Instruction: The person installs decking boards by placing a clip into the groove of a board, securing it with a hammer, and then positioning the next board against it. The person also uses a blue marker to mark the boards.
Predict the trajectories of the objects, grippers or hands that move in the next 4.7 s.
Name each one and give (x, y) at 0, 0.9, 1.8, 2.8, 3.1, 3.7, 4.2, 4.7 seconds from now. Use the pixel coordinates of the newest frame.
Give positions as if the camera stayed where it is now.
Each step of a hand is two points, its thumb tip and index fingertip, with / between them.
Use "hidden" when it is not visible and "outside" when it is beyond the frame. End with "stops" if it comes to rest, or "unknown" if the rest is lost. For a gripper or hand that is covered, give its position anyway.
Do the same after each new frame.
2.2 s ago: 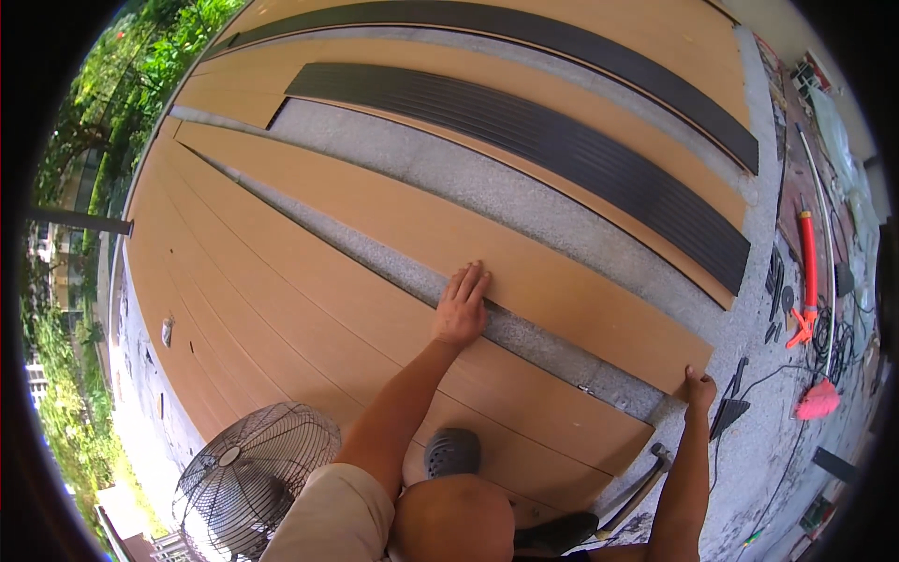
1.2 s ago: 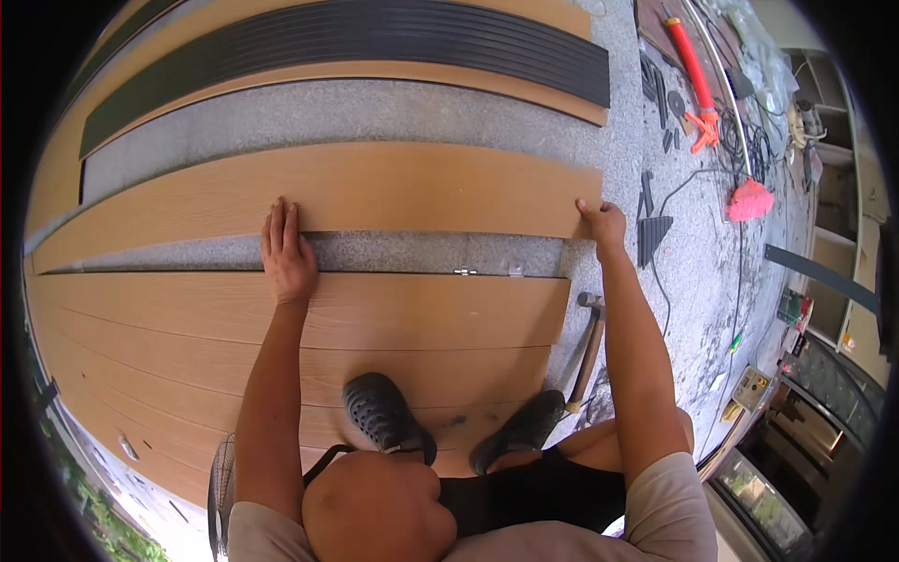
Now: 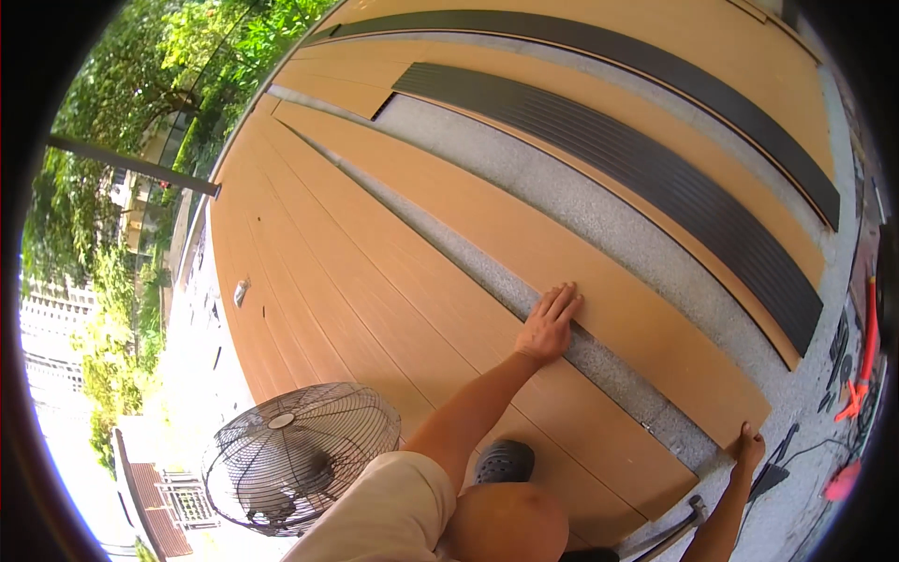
long tan decking board with dark ribbed underside: (527, 242) (526, 236) (521, 240) (530, 245) (538, 252) (637, 332) (635, 332) (637, 343)
small metal decking clip: (572, 539) (572, 539) (572, 539) (572, 539) (572, 539) (572, 539) (568, 535) (592, 515)
left hand: (569, 320)/(583, 296) (574, 319)/(583, 295) (575, 321)/(580, 300) (573, 322)/(578, 304) (576, 323)/(583, 303) (570, 304)/(577, 289) (571, 302)/(578, 287) (614, 442)/(622, 438)
right hand: (750, 424)/(748, 431) (752, 415)/(751, 427) (744, 428)/(744, 440) (744, 429)/(746, 439) (746, 436)/(744, 447) (641, 481)/(645, 474) (562, 543)/(574, 533) (590, 521)/(587, 516)

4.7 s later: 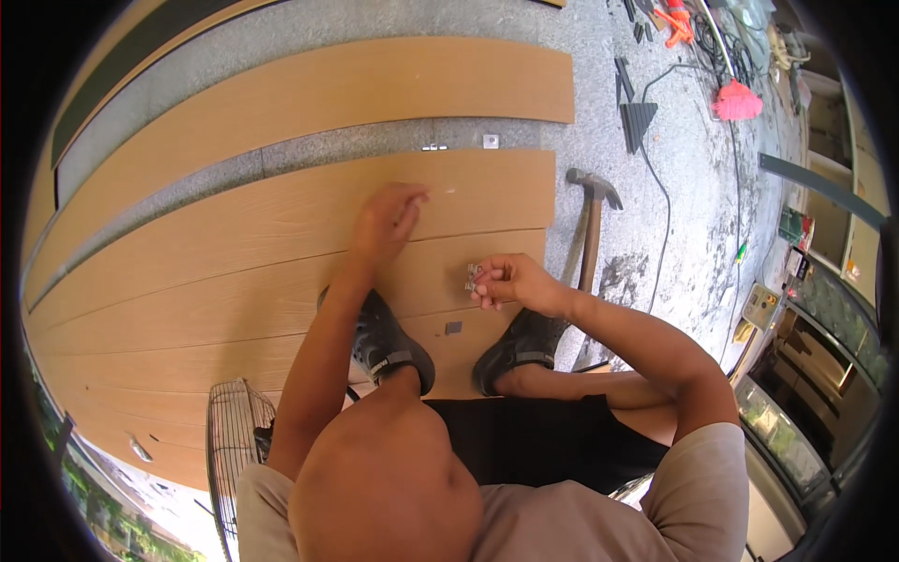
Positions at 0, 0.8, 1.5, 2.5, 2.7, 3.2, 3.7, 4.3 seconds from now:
claw hammer: (593, 225) (593, 225) (593, 225) (593, 225) (600, 223) (646, 216) (848, 279) hidden
small metal decking clip: (473, 280) (475, 220) (485, 232) (470, 185) (467, 171) (436, 127) hidden hidden
left hand: (412, 198)/(417, 186) (458, 220)/(462, 217) (444, 236)/(440, 233) (446, 190)/(448, 189) (437, 182)/(436, 179) (415, 146)/(414, 134) unknown
right hand: (482, 286)/(477, 284) (491, 229)/(492, 215) (512, 245)/(515, 247) (569, 179)/(570, 178) (598, 206)/(613, 210) (612, 205)/(619, 206) (762, 262)/(764, 245) unknown

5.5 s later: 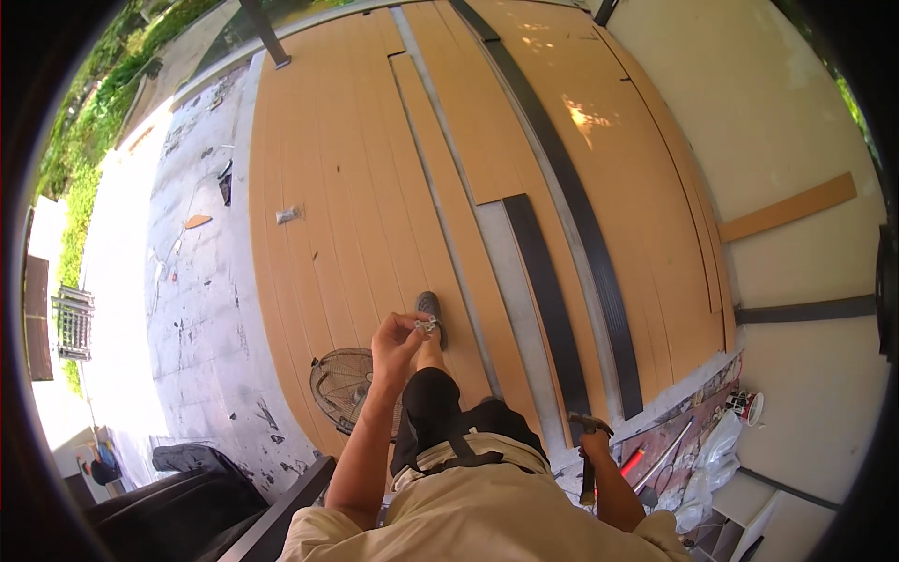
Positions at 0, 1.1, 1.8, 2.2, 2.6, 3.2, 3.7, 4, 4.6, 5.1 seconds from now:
long tan decking board with dark ribbed underside: (457, 218) (457, 218) (457, 218) (457, 218) (457, 218) (438, 182) (443, 179) (444, 175) (443, 168) (443, 162)
claw hammer: (589, 443) (474, 200) (426, 142) (363, 147) (431, 168) (444, 172) stops
small metal decking clip: (427, 326) (375, 58) (381, 67) (383, 70) (416, 123) (423, 125) (418, 136) stops
left hand: (421, 327)/(417, 325) (363, 78)/(365, 82) (372, 69)/(370, 70) (375, 81)/(372, 82) (410, 126)/(408, 128) (418, 129)/(417, 130) (414, 142)/(414, 142) stops
right hand: (582, 437)/(583, 437) (467, 250)/(467, 251) (413, 195)/(411, 195) (352, 180)/(348, 185) (419, 190)/(421, 198) (439, 194)/(447, 198) stops

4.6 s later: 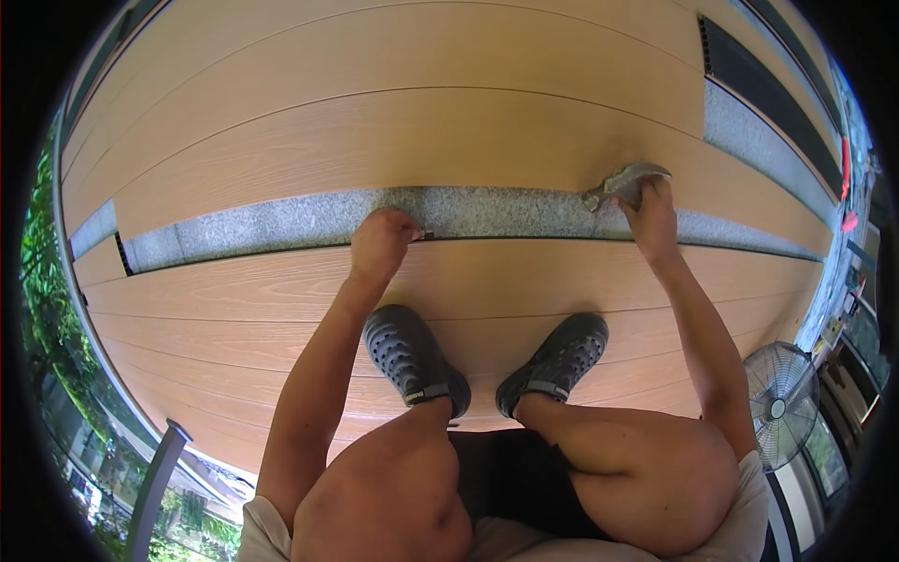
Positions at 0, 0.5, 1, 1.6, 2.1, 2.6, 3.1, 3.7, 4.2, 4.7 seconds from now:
long tan decking board with dark ribbed underside: (449, 138) (449, 137) (469, 137) (538, 138) (542, 138) (628, 159) (633, 157) (528, 143) (467, 128) (516, 131)
claw hammer: (631, 188) (630, 189) (629, 187) (594, 280) (623, 295) (636, 304) (647, 309) stops
left hand: (413, 232)/(412, 231) (407, 232)/(409, 229) (404, 230)/(406, 231) (374, 222)/(373, 216) (359, 186)/(366, 122) (361, 185)/(363, 107) (360, 182)/(364, 108) (379, 186)/(377, 114) (385, 178)/(386, 108) (355, 192)/(365, 116)
right hand: (619, 199)/(637, 185) (619, 198)/(637, 184) (615, 198)/(634, 181) (567, 286)/(583, 278) (591, 297)/(608, 295) (606, 305)/(623, 297) (615, 308)/(627, 300) (645, 188)/(631, 190) (659, 177)/(650, 191) (651, 181)/(642, 178)

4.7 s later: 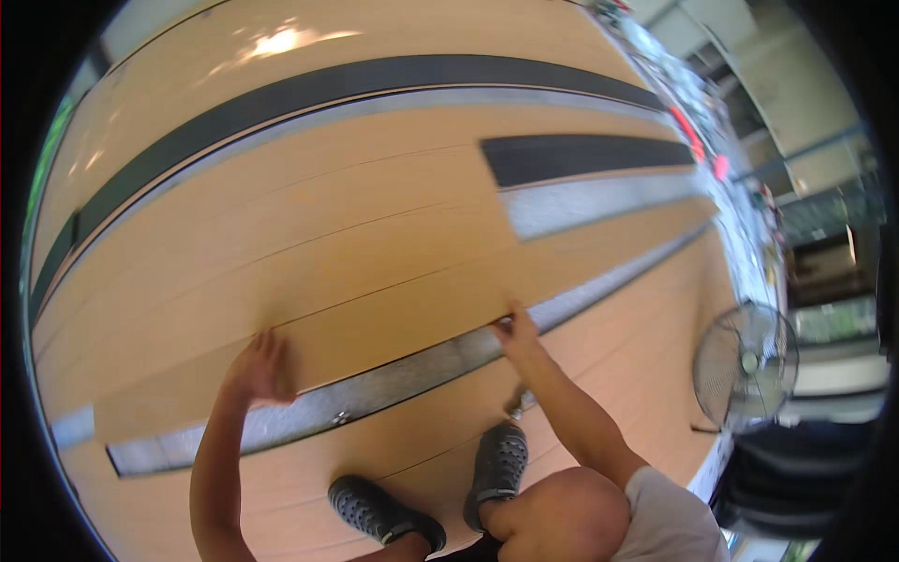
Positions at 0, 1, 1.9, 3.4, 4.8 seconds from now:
long tan decking board with dark ribbed underside: (393, 316) (459, 248) (345, 281) (275, 324) (275, 324)
claw hammer: (523, 400) (523, 400) (523, 400) (372, 359) (340, 375)
left hand: (294, 395)/(286, 337) (255, 306)/(251, 284) (335, 426)/(333, 423) stops
right hand: (514, 300)/(508, 301) (452, 293)/(478, 246) (472, 281)/(470, 247) (396, 363)/(395, 349) (359, 382)/(358, 368)

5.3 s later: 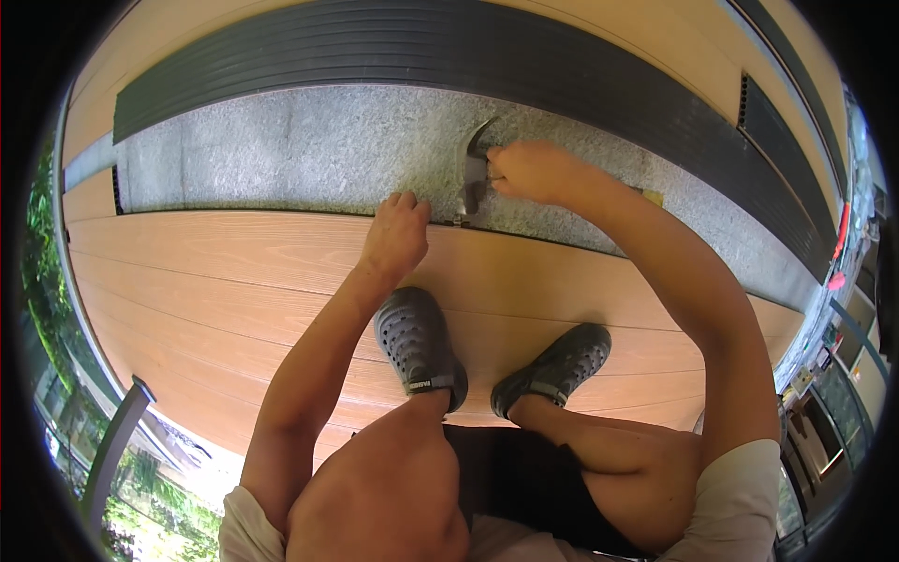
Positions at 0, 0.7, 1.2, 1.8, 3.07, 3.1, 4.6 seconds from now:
right hand: (501, 185)/(503, 171) (509, 180)/(510, 166) (510, 183)/(511, 170) (514, 190)/(518, 178) (511, 194)/(519, 182) (511, 194)/(518, 182) (486, 186)/(492, 169)

